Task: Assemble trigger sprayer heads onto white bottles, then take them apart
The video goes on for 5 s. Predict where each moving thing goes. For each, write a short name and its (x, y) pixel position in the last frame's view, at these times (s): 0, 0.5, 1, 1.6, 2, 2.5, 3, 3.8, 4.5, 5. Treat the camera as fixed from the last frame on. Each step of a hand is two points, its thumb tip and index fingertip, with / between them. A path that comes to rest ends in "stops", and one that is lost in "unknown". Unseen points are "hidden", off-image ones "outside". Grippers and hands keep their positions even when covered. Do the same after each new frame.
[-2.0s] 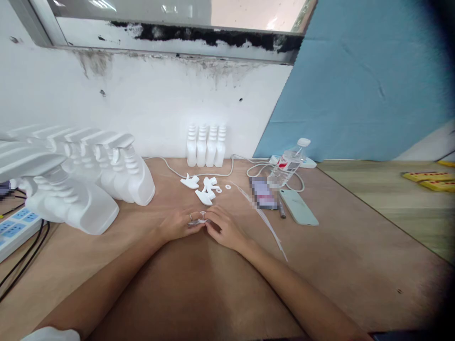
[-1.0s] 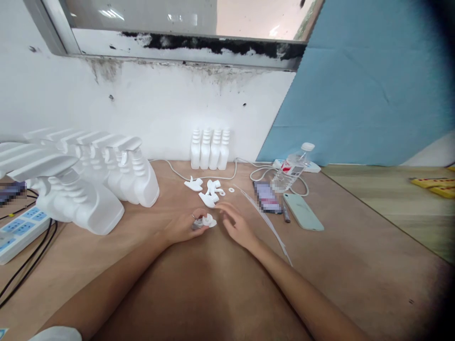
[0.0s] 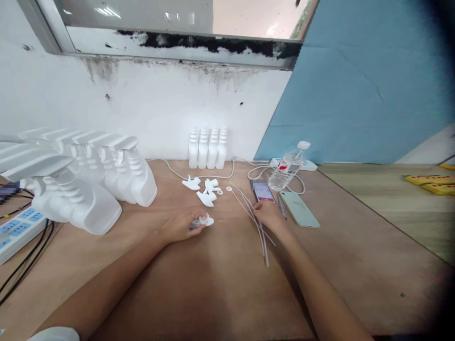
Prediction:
white trigger sprayer head: (205, 221) (205, 221) (209, 223) (209, 223) (209, 223) (208, 223) (204, 224) (203, 221) (212, 227) (266, 201)
white plastic bottle: (193, 151) (193, 151) (193, 151) (193, 151) (193, 151) (193, 151) (193, 151) (193, 151) (194, 148) (196, 169)
thin translucent dip tube: (260, 216) (262, 188) (235, 197) (223, 206) (222, 200) (215, 200) (191, 199) (214, 187) (228, 188) (260, 171)
left hand: (201, 226)/(205, 217) (203, 226)/(206, 216) (208, 228)/(212, 218) (208, 228)/(212, 218) (209, 228)/(213, 218) (208, 228)/(213, 218) (208, 228)/(209, 222) (202, 212)/(199, 209) (199, 160)/(187, 149) (190, 184)/(185, 170)
right hand: (257, 211)/(254, 212) (253, 191)/(257, 191) (218, 214)/(215, 215) (215, 214)/(210, 217) (217, 211)/(213, 214) (213, 214)/(213, 221) (211, 217)/(212, 224) (219, 220)/(206, 211) (220, 228)/(212, 215) (252, 202)/(260, 189)

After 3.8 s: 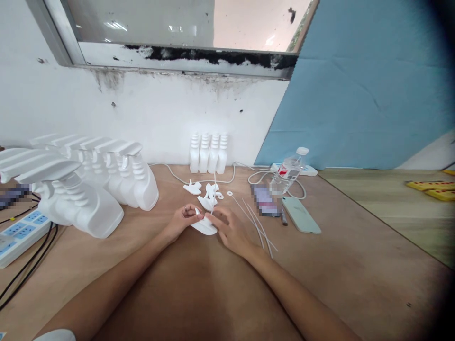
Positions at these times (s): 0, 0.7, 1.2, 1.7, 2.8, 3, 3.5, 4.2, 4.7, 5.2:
white trigger sprayer head: (204, 225) (213, 232) (265, 205) (452, 130) (335, 138) (263, 160) (222, 182) (206, 183) stops
white plastic bottle: (195, 155) (196, 153) (199, 174) (194, 209) (201, 215) (206, 220) (206, 225) (208, 229) (200, 225) (206, 224)
thin translucent dip tube: (215, 191) (229, 193) (259, 177) (294, 178) (263, 193) (244, 192) hidden hidden hidden hidden
left hand: (203, 216)/(200, 213) (201, 165)/(189, 154) (191, 188)/(187, 174) (179, 221)/(181, 206) (184, 227)/(187, 209) (192, 234)/(194, 214) (197, 229)/(200, 208) (212, 184)/(213, 178) (209, 182)/(209, 179) (210, 178)/(212, 175)
right hand: (220, 224)/(207, 215) (221, 233)/(213, 219) (253, 206)/(260, 194) (412, 154)/(396, 156) (320, 154)/(304, 153) (254, 173)/(246, 170) (217, 195)/(207, 198) (214, 199)/(202, 193) (208, 200)/(203, 184) (210, 198)/(202, 190)

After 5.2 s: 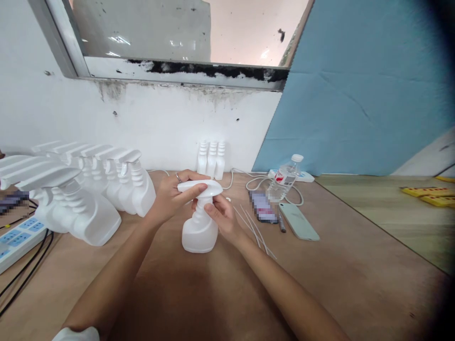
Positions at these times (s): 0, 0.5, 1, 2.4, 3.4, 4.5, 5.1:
right hand: (206, 205)/(199, 197) (199, 205)/(197, 206) (207, 204)/(197, 203) (203, 205)/(199, 193) (196, 207)/(200, 193) (201, 207)/(198, 203) (193, 209)/(195, 194)

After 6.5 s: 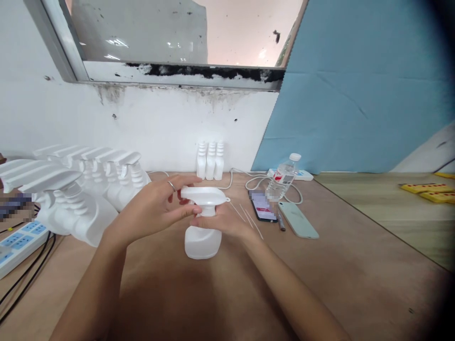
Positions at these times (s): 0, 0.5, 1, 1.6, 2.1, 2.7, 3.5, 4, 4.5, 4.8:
white trigger sprayer head: (204, 197) (122, 189) (82, 181) stops
white trigger sprayer head: hidden (202, 208) (202, 208) (202, 208) (202, 208) (202, 211) (198, 219) (196, 221) stops
white plastic bottle: (203, 239) (148, 226) (108, 221) (114, 216) stops
left hand: (200, 204)/(199, 184) (123, 193)/(108, 192) (90, 184)/(74, 190) (94, 178)/(78, 186) (149, 181)/(139, 178) (203, 216)/(203, 204) (201, 225)/(199, 212) (201, 226)/(200, 215) (200, 226)/(200, 220) (201, 225)/(197, 223)
right hand: (189, 222)/(185, 204) (177, 242)/(175, 226) (177, 246)/(173, 237) (178, 246)/(173, 237) (196, 220)/(193, 222) (226, 205)/(221, 205) (208, 216)/(200, 213) (203, 224)/(200, 219) (200, 226)/(198, 220) (199, 225)/(198, 223)

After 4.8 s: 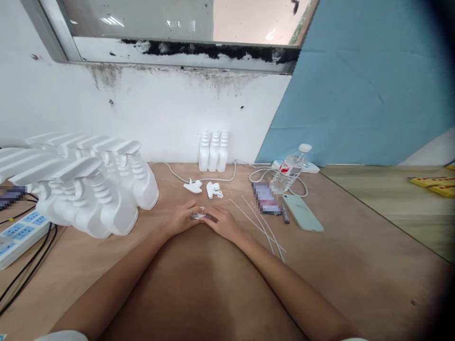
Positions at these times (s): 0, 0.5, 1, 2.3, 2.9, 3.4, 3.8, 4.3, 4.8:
white trigger sprayer head: (198, 216) (198, 215) (199, 214) (208, 222) (210, 224) (211, 225) (209, 225) (206, 224) (211, 220)
thin translucent dip tube: (259, 227) (259, 227) (259, 227) (238, 193) (232, 205) (237, 213) (235, 197) (217, 189) (242, 185)
left hand: (204, 218)/(200, 215) (200, 217)/(198, 216) (202, 216)/(197, 214) (210, 227)/(211, 215) (212, 231)/(216, 215) (213, 231)/(215, 220) (214, 231)/(215, 221) (214, 229)/(210, 224) (210, 222)/(207, 208)
right hand: (202, 218)/(201, 215) (202, 218)/(198, 211) (205, 216)/(197, 208) (232, 208)/(230, 210) (220, 212)/(218, 213) (219, 219)/(215, 223) (215, 217)/(213, 221) (211, 216)/(212, 223) (220, 207)/(217, 212)

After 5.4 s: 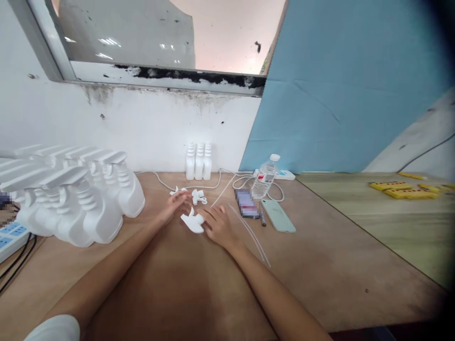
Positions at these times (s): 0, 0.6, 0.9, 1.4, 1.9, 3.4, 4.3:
white trigger sprayer head: (193, 223) (197, 224) (199, 223) (283, 170) (331, 162) (188, 176) (185, 180)
white plastic bottle: (191, 163) (191, 161) (181, 160) (179, 198) (179, 200) (183, 215) (179, 216)
thin translucent dip tube: (223, 192) (224, 194) (225, 194) (238, 177) (238, 174) hidden hidden
left hand: (186, 195)/(188, 193) (193, 174)/(186, 167) (178, 173)/(173, 166) (174, 213)/(170, 201) (172, 214)/(170, 201) (178, 174)/(181, 173) (176, 177)/(182, 177)
right hand: (204, 220)/(195, 212) (205, 222)/(200, 212) (208, 222)/(202, 210) (258, 169)/(265, 162) (305, 155)/(291, 153) (185, 192)/(182, 182) (186, 190)/(180, 185)

